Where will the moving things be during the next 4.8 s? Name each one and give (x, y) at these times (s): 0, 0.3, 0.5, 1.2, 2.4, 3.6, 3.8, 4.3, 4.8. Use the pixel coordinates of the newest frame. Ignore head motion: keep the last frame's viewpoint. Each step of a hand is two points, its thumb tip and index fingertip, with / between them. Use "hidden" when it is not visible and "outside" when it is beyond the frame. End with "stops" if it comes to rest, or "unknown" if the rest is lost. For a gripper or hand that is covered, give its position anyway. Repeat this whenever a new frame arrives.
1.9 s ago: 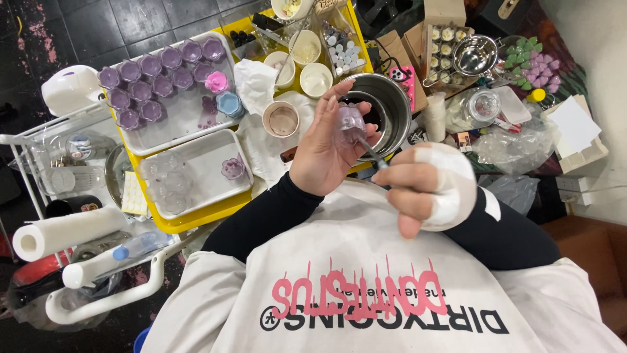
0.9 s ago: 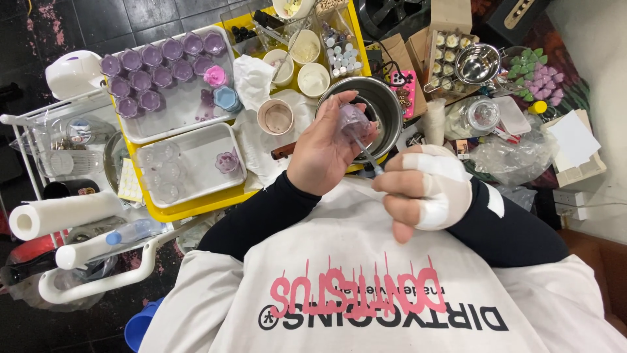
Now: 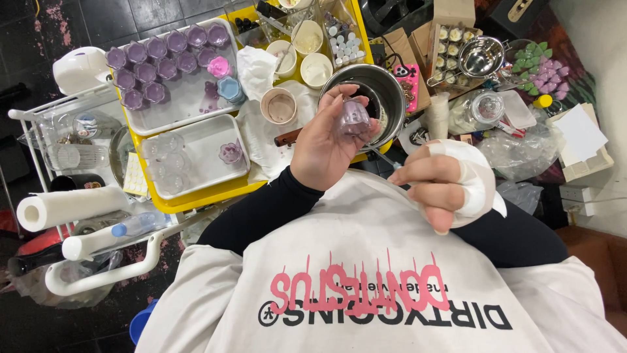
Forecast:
thin metal spoon with white handle: (392, 164) (401, 144) (394, 162) (398, 145) (396, 163) (375, 172) (384, 157) (376, 158) (375, 155)
left hand: (333, 99)/(350, 90) (337, 100)/(355, 89) (337, 100)/(353, 89) (337, 103)/(351, 90) (327, 102)/(342, 88) (313, 89)/(352, 101) stops
right hand: (434, 232)/(415, 193) (448, 211)/(425, 175) (432, 228)/(417, 188) (438, 212)/(420, 174) (450, 235)/(421, 191) (407, 257)/(397, 208) (418, 240)/(404, 193) (405, 243)/(394, 196) (399, 232)/(391, 189)

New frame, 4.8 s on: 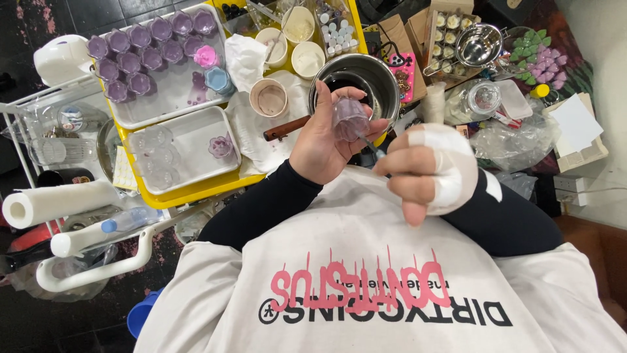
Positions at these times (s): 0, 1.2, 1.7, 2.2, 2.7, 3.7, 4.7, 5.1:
clear purple-tinted flower mold: (351, 119) (339, 113) (338, 110) (345, 112) (343, 113) (350, 111) (344, 108) (342, 107)
thin metal spoon with white handle: (377, 152) (384, 156) (435, 151) (373, 150) (370, 159) (397, 135) (392, 138) (404, 146)
left hand: (314, 85)/(358, 97) (311, 86)/(338, 90) (313, 92)/(343, 79) (315, 89)/(349, 84) (317, 91)/(347, 87) (326, 92)/(351, 87) (317, 90)/(343, 83) (315, 90)/(341, 82)
right hand: (401, 231)/(393, 187) (420, 209)/(407, 179) (542, 219)/(483, 180) (387, 231)/(385, 185) (391, 237)/(389, 193) (454, 197)/(425, 164) (442, 204)/(417, 164) (465, 207)/(433, 169)

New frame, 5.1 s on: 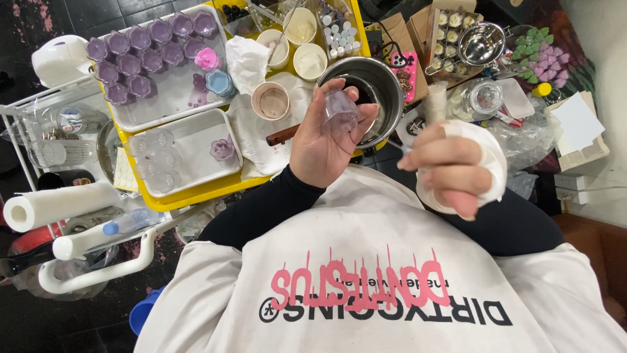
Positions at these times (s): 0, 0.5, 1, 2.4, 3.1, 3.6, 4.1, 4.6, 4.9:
clear purple-tinted flower mold: (341, 110) (339, 112) (339, 113) (335, 116) (336, 114) (328, 109) (306, 126) (313, 129) (311, 127)
thin metal spoon with white handle: (403, 149) (394, 154) (395, 158) (385, 156) (386, 161) (439, 158) (369, 135) (379, 126) (402, 110)
left hand: (314, 93)/(339, 85) (313, 90)/(341, 85) (313, 92)/(342, 86) (311, 94)/(339, 86) (311, 93)/(338, 87) (299, 94)/(327, 79) (272, 110)/(311, 86) (288, 111)/(318, 90) (285, 111)/(313, 89)
right hand: (464, 210)/(432, 171) (446, 227)/(419, 184) (438, 235)/(416, 187) (433, 227)/(410, 186) (433, 227)/(411, 187) (521, 231)/(473, 187) (373, 136)/(374, 132) (383, 131)/(385, 128) (422, 117)/(413, 123)

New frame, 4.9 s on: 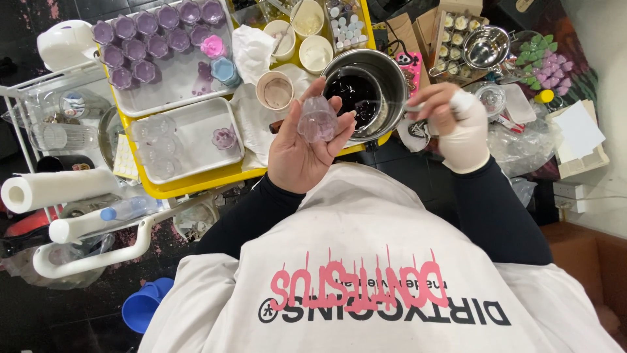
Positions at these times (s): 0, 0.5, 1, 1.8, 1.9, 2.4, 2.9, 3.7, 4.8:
clear purple-tinted flower mold: (317, 120) (314, 121) (316, 120) (318, 121) (319, 119) (334, 101) (342, 108) (341, 110) (340, 103)
thin metal spoon with white handle: (409, 105) (407, 104) (410, 103) (424, 96) (439, 90) (408, 151) (385, 161) (386, 166) (376, 150)
left hand: (291, 102)/(321, 81) (288, 103)/(317, 82) (291, 103)/(319, 82) (293, 104)/(322, 84) (295, 102)/(322, 82) (307, 82)/(334, 59) (317, 86)/(344, 72) (317, 85)/(344, 72) (315, 83)/(334, 73)
right hand: (430, 113)/(420, 119) (450, 91)/(432, 111) (464, 87)/(443, 109) (475, 63)/(461, 81) (488, 63)/(471, 77) (468, 226)/(440, 181) (411, 246)/(412, 199) (420, 255)/(415, 205) (403, 201)/(401, 169)

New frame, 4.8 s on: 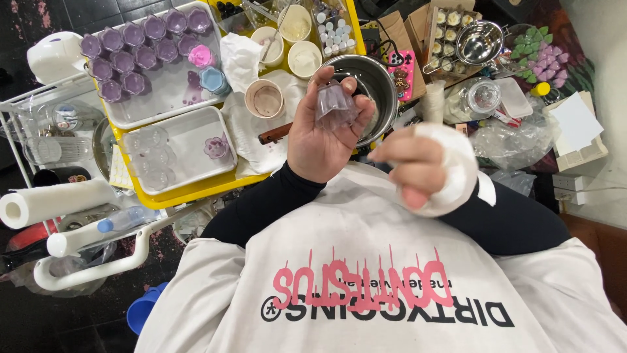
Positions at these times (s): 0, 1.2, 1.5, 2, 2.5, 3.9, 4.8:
thin metal spoon with white handle: (372, 152) (425, 144) (420, 150) (380, 153) (372, 156) (408, 152) (401, 135)
left hand: (310, 86)/(328, 77) (298, 87)/(339, 73) (322, 86)/(348, 66) (317, 89)/(340, 79) (321, 92)/(345, 83) (321, 93)/(337, 89) (315, 98)/(329, 94)
right hand: (400, 202)/(398, 170) (541, 195)/(486, 164) (508, 215)/(465, 178) (403, 236)/(402, 191) (382, 237)/(391, 194) (474, 218)/(444, 178) (444, 147)/(438, 132)

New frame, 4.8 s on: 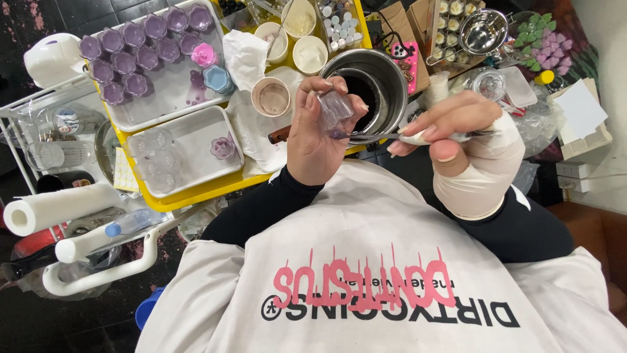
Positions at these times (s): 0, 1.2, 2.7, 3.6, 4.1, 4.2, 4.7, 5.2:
thin metal spoon with white handle: (397, 136) (374, 152) (390, 150) (373, 154) (380, 161) (383, 146) (370, 149) (375, 166)
left hand: (310, 98)/(324, 94) (317, 90)/(337, 87) (309, 93)/(329, 90) (306, 91)/(323, 88) stops
right hand: (441, 149)/(435, 132) (392, 184)/(375, 187) (418, 199)/(410, 181) (392, 196)/(393, 183) (426, 209)/(411, 185) (415, 186)/(412, 170) (400, 193)/(393, 176) (417, 217)/(405, 192)

